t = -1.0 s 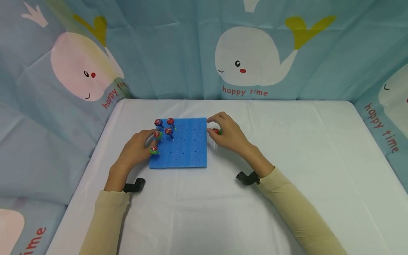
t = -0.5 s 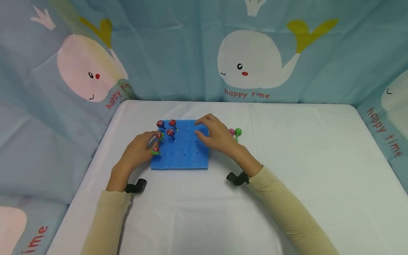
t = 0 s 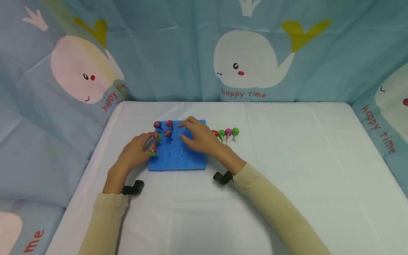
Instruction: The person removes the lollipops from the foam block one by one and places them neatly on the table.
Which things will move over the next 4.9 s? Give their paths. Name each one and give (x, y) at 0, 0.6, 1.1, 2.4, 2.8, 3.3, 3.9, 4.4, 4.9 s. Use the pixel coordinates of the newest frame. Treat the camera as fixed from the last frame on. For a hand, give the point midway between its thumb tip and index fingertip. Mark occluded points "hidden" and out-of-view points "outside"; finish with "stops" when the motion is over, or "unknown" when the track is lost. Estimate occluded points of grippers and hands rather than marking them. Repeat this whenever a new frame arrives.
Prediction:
purple lollipop: (168, 134) (168, 134) (168, 134) (168, 133) (172, 130) (192, 130) (209, 129) (219, 130) (231, 126)
right hand: (174, 132) (167, 133) (162, 134) (160, 134) (164, 130) (186, 131) (203, 130) (215, 130) (227, 126)

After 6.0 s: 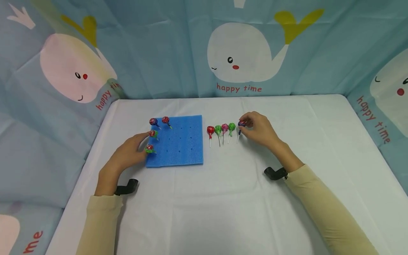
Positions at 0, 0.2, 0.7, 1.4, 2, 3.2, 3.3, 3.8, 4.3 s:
right hand: (237, 125) (236, 124) (236, 125) (234, 124) (222, 126) (181, 138) (176, 138) (157, 146) (146, 149)

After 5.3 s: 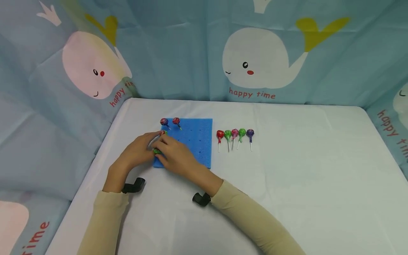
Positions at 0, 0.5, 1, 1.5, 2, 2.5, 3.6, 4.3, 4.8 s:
green lollipop: (157, 150) (157, 152) (157, 146) (160, 145) (177, 139) (205, 136) (243, 127) (256, 128) (258, 131)
right hand: (148, 152) (149, 153) (149, 148) (153, 147) (170, 139) (197, 137) (239, 126) (252, 128) (256, 129)

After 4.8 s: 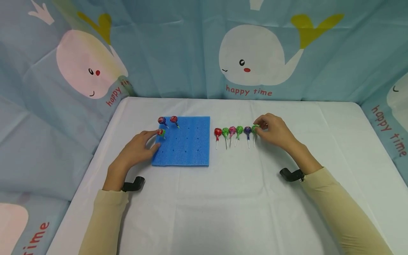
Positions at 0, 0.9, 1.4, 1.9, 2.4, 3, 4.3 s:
right hand: (253, 127) (246, 127) (228, 126) (202, 128) (176, 133) (160, 132) (152, 136)

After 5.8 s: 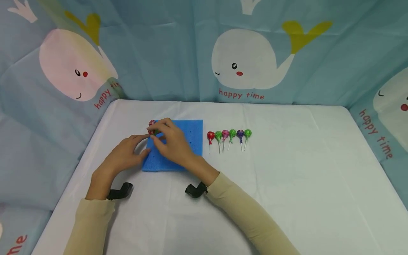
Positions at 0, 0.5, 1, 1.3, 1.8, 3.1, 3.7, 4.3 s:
green lollipop: (153, 132) (159, 134) (181, 135) (190, 134) (216, 136) (253, 131) (258, 133) (258, 135)
right hand: (144, 134) (150, 134) (172, 136) (182, 136) (208, 136) (248, 130) (254, 132) (253, 134)

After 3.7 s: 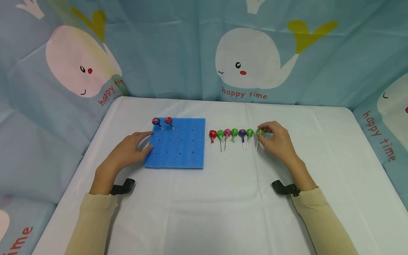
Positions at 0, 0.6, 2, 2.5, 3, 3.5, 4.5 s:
right hand: (256, 132) (255, 134) (247, 125) (231, 123) (214, 128) (208, 127) (181, 122)

